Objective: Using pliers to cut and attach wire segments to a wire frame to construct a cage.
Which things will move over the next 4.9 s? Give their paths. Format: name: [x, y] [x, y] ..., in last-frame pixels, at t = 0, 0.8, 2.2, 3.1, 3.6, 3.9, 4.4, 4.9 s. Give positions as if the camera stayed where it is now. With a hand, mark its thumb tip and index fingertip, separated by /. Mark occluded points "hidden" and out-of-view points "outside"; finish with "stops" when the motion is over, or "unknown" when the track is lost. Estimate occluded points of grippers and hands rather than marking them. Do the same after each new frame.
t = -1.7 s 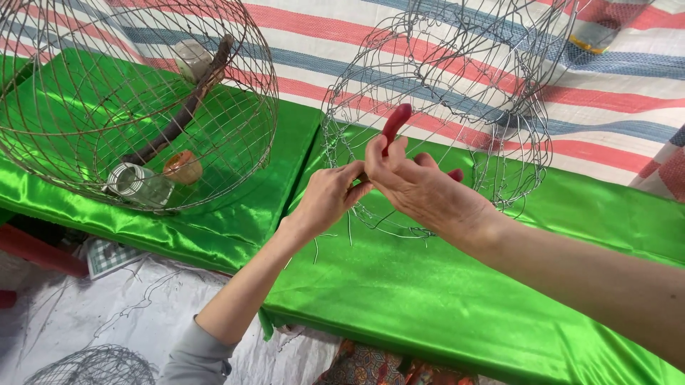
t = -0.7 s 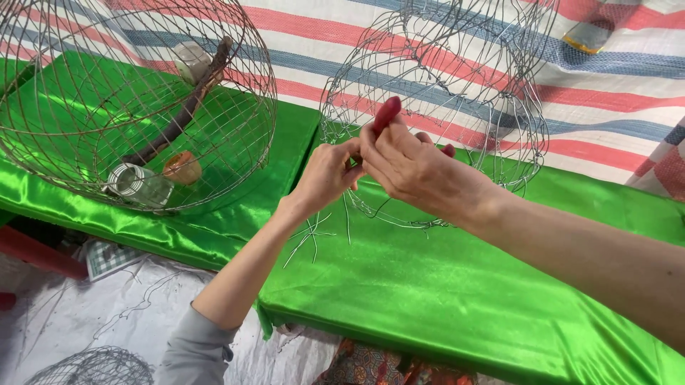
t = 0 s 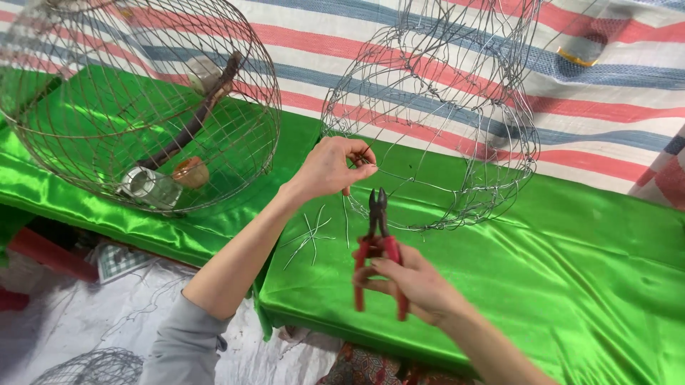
red-handled cutting pliers: [379, 246] [340, 210] [335, 227] [348, 226] [345, 221] [349, 232] [553, 302] [591, 306]
left hand: [377, 169]/[373, 170] [374, 163]/[374, 167] [370, 169]/[371, 185] [370, 167]/[370, 183] [357, 181]/[368, 181] [371, 188]/[373, 183] [381, 197]/[375, 176] [375, 193]/[375, 186]
right hand: [373, 260]/[357, 248] [337, 207]/[329, 197] [332, 222]/[324, 219] [337, 228]/[341, 218] [333, 225]/[342, 215] [341, 236]/[344, 230] [558, 315]/[544, 313] [535, 300]/[542, 269]

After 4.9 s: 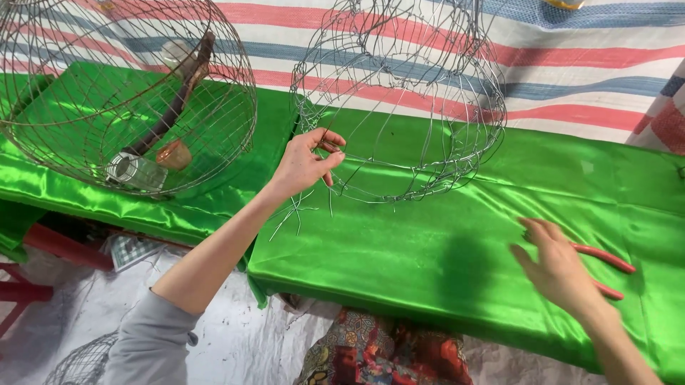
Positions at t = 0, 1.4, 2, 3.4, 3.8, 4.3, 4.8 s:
thin wire segment: [331, 202] [331, 202] [328, 189] [332, 206] [410, 185] [403, 108] [398, 118]
left hand: [343, 154]/[343, 148] [291, 215]/[287, 218] [294, 211]/[290, 213] [294, 198]/[292, 199] [288, 188]/[288, 190] [381, 175]/[390, 171] [389, 166]/[392, 157]
right hand: [511, 249]/[519, 219] [447, 229]/[440, 220] [331, 204]/[341, 205] [348, 236]/[352, 239] [462, 233]/[452, 222] [440, 69]/[446, 82] [425, 91]/[435, 93]

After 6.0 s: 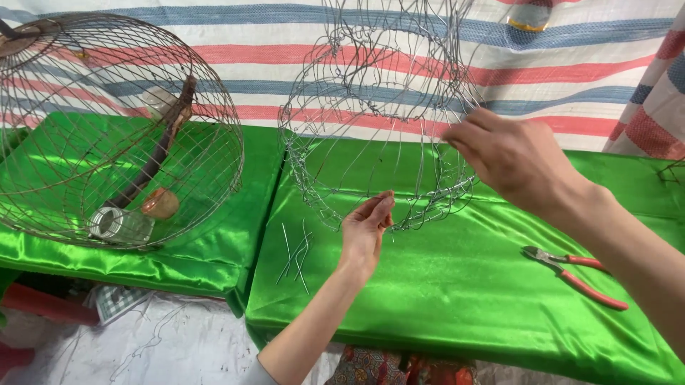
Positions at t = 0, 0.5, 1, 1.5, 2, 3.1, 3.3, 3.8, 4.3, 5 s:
red-handled cutting pliers: [573, 271] [573, 271] [573, 272] [568, 274] [527, 244] [459, 271] [458, 271] [464, 270] [463, 270] [457, 272]
thin wire segment: [398, 160] [392, 162] [395, 164] [401, 180] [406, 263] [407, 248] [403, 249] [409, 248] stops
left hand: [390, 205]/[389, 195] [388, 204]/[388, 196] [391, 205]/[390, 197] [396, 225]/[396, 216] [376, 288]/[377, 286] [374, 266]/[376, 264] [369, 267]/[371, 266] [374, 267]/[376, 265] stops
right hand: [453, 148]/[444, 134] [587, 244]/[595, 240] [601, 279]/[589, 258] [589, 272]/[599, 272] [538, 272]/[533, 254] [455, 291]/[453, 287] [454, 291]/[458, 291] [461, 288]/[469, 253] [463, 293]/[462, 257] [456, 295]/[457, 258]

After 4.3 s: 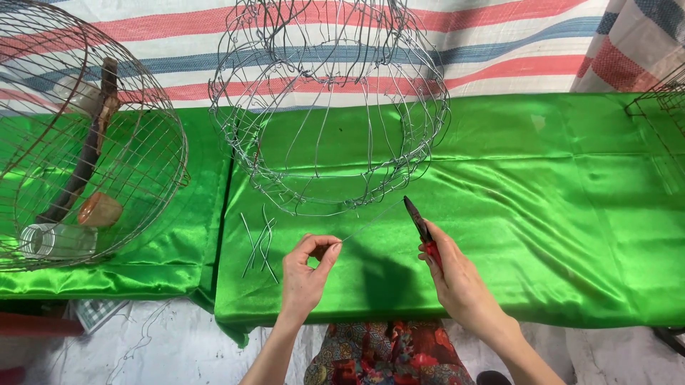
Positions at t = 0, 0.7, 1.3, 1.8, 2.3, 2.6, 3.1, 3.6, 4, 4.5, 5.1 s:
red-handled cutting pliers: [426, 237] [421, 240] [427, 233] [435, 234] [436, 230] [439, 235] [426, 267] [424, 263] [425, 261] [428, 259] [418, 259]
thin wire segment: [372, 222] [369, 225] [374, 223] [393, 217] [389, 229] [386, 218] [382, 228] stops
left hand: [338, 247]/[339, 244] [336, 249]/[339, 246] [350, 246]/[349, 246] [392, 224]/[405, 212] [392, 240]/[401, 229] [384, 230]/[395, 215] [380, 233]/[393, 217] [378, 238]/[390, 218] [378, 236]/[390, 218] [378, 234]/[389, 221] [374, 241]/[388, 227]
right hand: [427, 261]/[424, 224] [421, 264]/[420, 225] [420, 257]/[423, 215] [440, 246]/[439, 237] [454, 240]/[442, 220] [441, 253]/[437, 242] [423, 267]/[399, 269] [423, 271]/[394, 264] [424, 269]/[396, 263] [419, 262]/[402, 267] [417, 264]/[403, 257]

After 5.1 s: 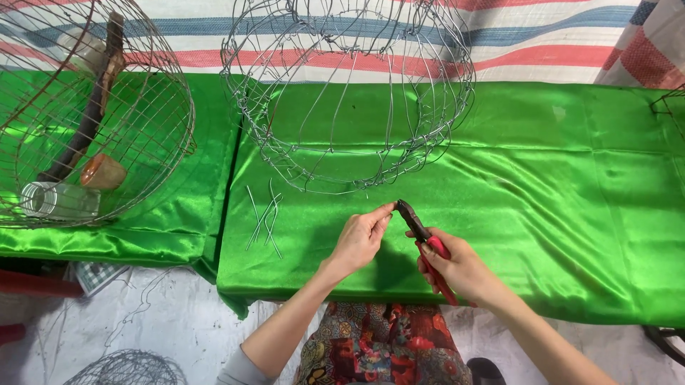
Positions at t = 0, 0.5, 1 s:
red-handled cutting pliers: [427, 244] [423, 231] [439, 227]
thin wire segment: [390, 212] [391, 207] [386, 193]
left hand: [383, 224]/[398, 210] [390, 215]/[408, 198] [386, 201]/[402, 196]
right hand: [425, 249]/[411, 241] [437, 249]/[428, 222] [433, 242]/[427, 221]

